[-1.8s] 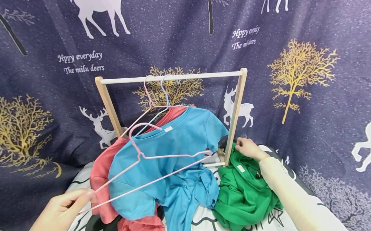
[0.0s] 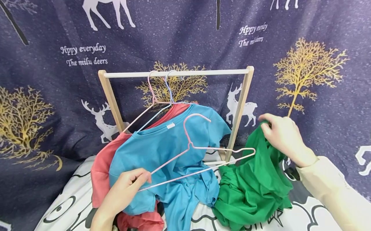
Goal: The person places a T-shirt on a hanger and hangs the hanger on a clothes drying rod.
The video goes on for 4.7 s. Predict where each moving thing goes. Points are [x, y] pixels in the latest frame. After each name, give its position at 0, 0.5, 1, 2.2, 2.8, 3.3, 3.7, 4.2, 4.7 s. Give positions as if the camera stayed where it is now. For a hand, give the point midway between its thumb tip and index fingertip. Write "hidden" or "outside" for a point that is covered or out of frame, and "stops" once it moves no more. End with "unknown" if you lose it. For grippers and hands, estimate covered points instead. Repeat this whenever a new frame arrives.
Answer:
pink wire hanger: [191, 146] [176, 132] [173, 127] [184, 130] [192, 132] [194, 136] stops
green T-shirt: [255, 183] [248, 179] [245, 176] [245, 180] [243, 184] [241, 186] [240, 189] [235, 189] [235, 187]
left hand: [148, 179] [139, 175] [139, 174] [148, 177] [154, 175] [152, 175] [149, 174] [152, 173] [152, 172]
right hand: [262, 120] [241, 108] [244, 105] [246, 118] [241, 129] [244, 141] [240, 150] [230, 149] [226, 146]

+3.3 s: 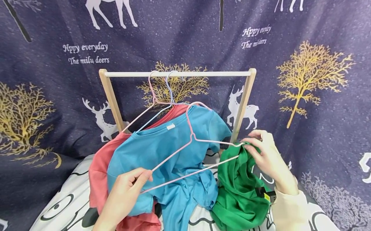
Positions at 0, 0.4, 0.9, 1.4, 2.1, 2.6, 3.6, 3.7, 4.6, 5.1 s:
pink wire hanger: [193, 138] [190, 140] [193, 140] [190, 138] [193, 142] [200, 143] [209, 147] [210, 147] [215, 148] [211, 142]
left hand: [150, 176] [147, 175] [150, 174] [150, 172] [150, 174] [157, 176] [167, 179] [169, 180] [176, 179] [211, 196]
right hand: [244, 144] [240, 154] [230, 152] [226, 149] [223, 152] [225, 152] [225, 153] [225, 153] [225, 153] [222, 147]

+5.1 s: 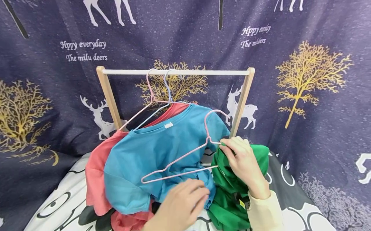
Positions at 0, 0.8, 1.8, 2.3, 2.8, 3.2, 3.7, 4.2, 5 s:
pink wire hanger: [209, 141] [204, 130] [236, 116] [248, 110] [245, 116] [228, 121] [212, 125] [209, 132] [209, 137]
green T-shirt: [234, 189] [243, 178] [233, 177] [213, 180] [207, 180] [208, 180] [204, 187] [200, 188] [200, 190]
left hand: [208, 195] [241, 192] [191, 187] [165, 168] [162, 150] [174, 147] [176, 148] [168, 155] [168, 160]
right hand: [220, 146] [218, 135] [246, 122] [256, 118] [252, 122] [238, 126] [224, 132] [220, 138] [218, 142]

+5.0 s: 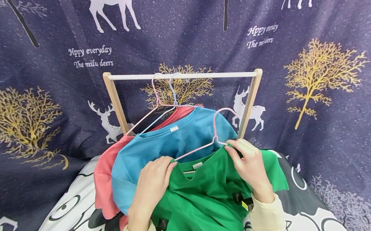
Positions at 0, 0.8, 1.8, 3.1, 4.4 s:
pink wire hanger: [216, 141] [209, 145] [193, 136] [195, 113] [203, 103]
green T-shirt: [208, 196] [204, 197] [201, 193] [193, 181] [194, 173]
left hand: [175, 165] [183, 159] [169, 155] [150, 149] [164, 131]
right hand: [225, 146] [219, 151] [238, 150] [233, 129] [220, 109]

